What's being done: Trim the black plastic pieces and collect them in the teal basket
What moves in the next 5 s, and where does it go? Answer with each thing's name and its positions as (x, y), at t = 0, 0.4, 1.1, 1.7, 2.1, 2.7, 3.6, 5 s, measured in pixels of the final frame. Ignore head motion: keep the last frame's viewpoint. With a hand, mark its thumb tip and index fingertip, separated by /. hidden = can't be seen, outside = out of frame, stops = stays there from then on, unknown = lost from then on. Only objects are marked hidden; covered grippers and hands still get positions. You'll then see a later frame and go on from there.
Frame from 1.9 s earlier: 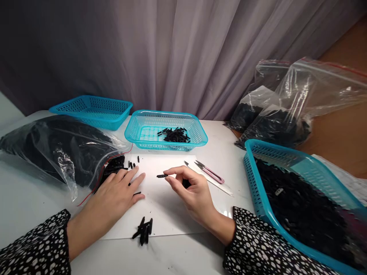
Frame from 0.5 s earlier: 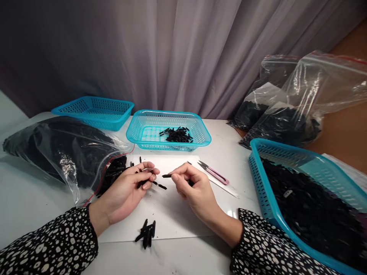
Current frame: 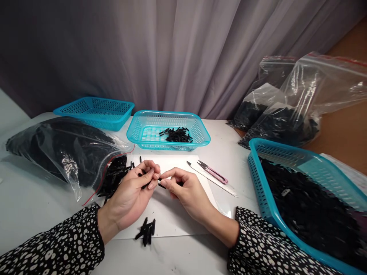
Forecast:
left hand: (157, 170)/(154, 167) (156, 168)/(153, 167) (158, 165)/(161, 169) (163, 171)/(161, 173) (164, 175)/(162, 176) (163, 178)/(162, 178) (157, 186)/(159, 188) (167, 181)/(163, 178)
right hand: (160, 179)/(160, 180) (165, 178)/(162, 178) (170, 175)/(167, 178) (179, 164)/(181, 176) (168, 176)/(165, 173) (168, 177)/(165, 178) (172, 171)/(178, 183) (171, 175)/(170, 182)

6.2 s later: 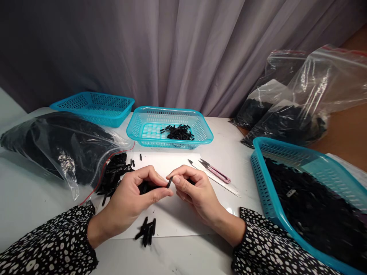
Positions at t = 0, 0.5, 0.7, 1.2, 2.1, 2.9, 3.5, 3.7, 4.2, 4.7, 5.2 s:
pink thread snips: (216, 172) (216, 172) (216, 172) (216, 172) (216, 162) (169, 193) hidden hidden hidden hidden hidden
handful of black plastic pieces: (144, 186) hidden hidden hidden (140, 183) (139, 185) (138, 188) (138, 189) (137, 192) stops
small black plastic piece: (169, 182) (165, 186) (164, 185) (163, 186) (162, 187) (162, 186) (162, 189) (162, 190) (162, 192) (164, 195) (165, 196)
left hand: (171, 189)/(164, 192) (169, 180)/(160, 187) (167, 179)/(167, 176) (163, 182)/(159, 182) (166, 186)/(159, 185) (167, 186)/(160, 185) (168, 188)/(160, 186) (168, 190)/(159, 188) (167, 192)/(158, 191) (168, 196)/(159, 195) (169, 194)/(162, 192)
right hand: (172, 176)/(168, 181) (169, 179)/(169, 188) (173, 159)/(170, 168) (177, 119)/(177, 119) (212, 163)/(207, 160) (183, 199)/(166, 182) (183, 200)/(165, 184) (184, 201)/(164, 184) (183, 204)/(168, 189) stops

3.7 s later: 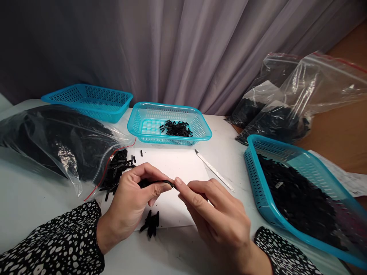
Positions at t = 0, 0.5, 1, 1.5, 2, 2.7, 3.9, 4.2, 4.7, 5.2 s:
handful of black plastic pieces: (144, 183) (144, 185) (145, 187) (145, 186) (142, 183) (143, 187) (144, 190) (144, 193) stops
small black plastic piece: (169, 183) (169, 185) (170, 188) (172, 188) (170, 186) (171, 189) (171, 192) stops
left hand: (174, 183)/(165, 182) (173, 185)/(165, 184) (174, 189)/(166, 188) (175, 187)/(169, 185) (171, 184)/(165, 185) (173, 187)/(168, 187) (174, 191)/(168, 190) (174, 195)/(168, 195) stops
right hand: (189, 193)/(172, 177) (189, 196)/(175, 182) (189, 197)/(176, 184) (190, 196)/(178, 183) (192, 197)/(177, 183) (192, 199)/(174, 184) (192, 201)/(176, 187) (192, 203)/(177, 191) (192, 202)/(176, 190) (192, 202)/(177, 188)

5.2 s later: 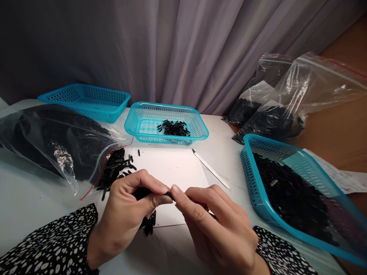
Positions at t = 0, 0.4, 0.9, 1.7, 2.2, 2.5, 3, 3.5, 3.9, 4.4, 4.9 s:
handful of black plastic pieces: (141, 193) (143, 193) (151, 198) (149, 189) (146, 182) (144, 179) (141, 174) (142, 177) (146, 171) hidden hidden
small black plastic piece: (168, 194) (168, 193) (178, 210) (174, 199) (156, 225) stops
small black plastic piece: hidden hidden hidden hidden hidden (154, 164) (159, 168) (163, 173) (168, 173) (170, 170) (171, 168)
left hand: (173, 194)/(164, 195) (174, 194)/(166, 188) (183, 204)/(166, 189) (177, 194)/(165, 193) (157, 168)/(161, 165) (157, 168)/(160, 159) (156, 166)/(161, 153) (160, 169)/(160, 161) (154, 161)/(152, 173) (161, 166)/(170, 164) (164, 169)/(165, 169)
right hand: (187, 200)/(172, 187) (187, 201)/(171, 188) (189, 183)/(176, 173) (211, 153)/(212, 164) (162, 201)/(159, 205) (166, 195)/(163, 205) (174, 163)/(169, 167) (168, 171)/(165, 172) (170, 171)/(169, 175) (173, 168)/(173, 172) (174, 167)/(176, 175)

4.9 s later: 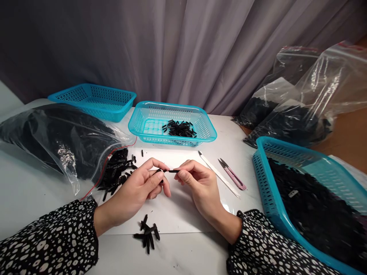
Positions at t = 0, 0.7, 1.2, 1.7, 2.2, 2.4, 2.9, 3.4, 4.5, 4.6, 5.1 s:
small black plastic piece: hidden (166, 177) (165, 178) (165, 181) (167, 183) (170, 183) (169, 179) hidden hidden hidden hidden
left hand: (166, 171)/(168, 171) (166, 174)/(165, 178) (162, 177)/(163, 180) (164, 182)/(165, 186) (164, 182)/(168, 191) (165, 183)/(167, 190) (165, 177)/(166, 181) (171, 174)/(168, 181) (166, 164)/(166, 169) (165, 164)/(161, 171) (164, 161)/(163, 169)
right hand: (176, 170)/(178, 178) (171, 177)/(173, 188) (170, 178)/(166, 182) (171, 180)/(168, 185) (177, 184)/(174, 194) (177, 181)/(176, 188) (178, 176)/(183, 184) (183, 159)/(181, 177) (175, 171)/(175, 173) (175, 171)/(175, 173) (178, 164)/(180, 176)

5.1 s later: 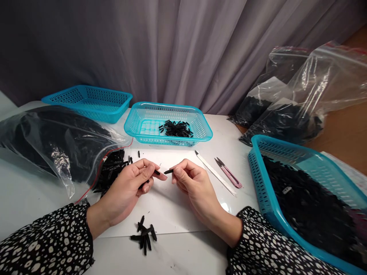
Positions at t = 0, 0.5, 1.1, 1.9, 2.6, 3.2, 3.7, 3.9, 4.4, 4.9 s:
small black plastic piece: (157, 173) (160, 175) (166, 169) (169, 169) hidden hidden hidden hidden hidden hidden
small black plastic piece: hidden hidden hidden (159, 169) (162, 175) (162, 176) (163, 176) (164, 176) (163, 176) (145, 235)
left hand: (159, 162)/(159, 170) (162, 167)/(153, 177) (158, 167)/(161, 167) (158, 169)/(156, 169) (161, 176)/(159, 173) (160, 177)/(160, 175) (161, 174)/(158, 175) (161, 174)/(158, 176) (160, 175)/(158, 175) (153, 170)/(157, 164)
right hand: (173, 164)/(176, 177) (165, 177)/(165, 172) (170, 167)/(169, 173) (175, 165)/(178, 177) (168, 175)/(163, 174) (167, 175)/(164, 178) (167, 175)/(164, 179) (167, 175)/(165, 179) (168, 175)/(164, 174) (146, 238)/(143, 240)

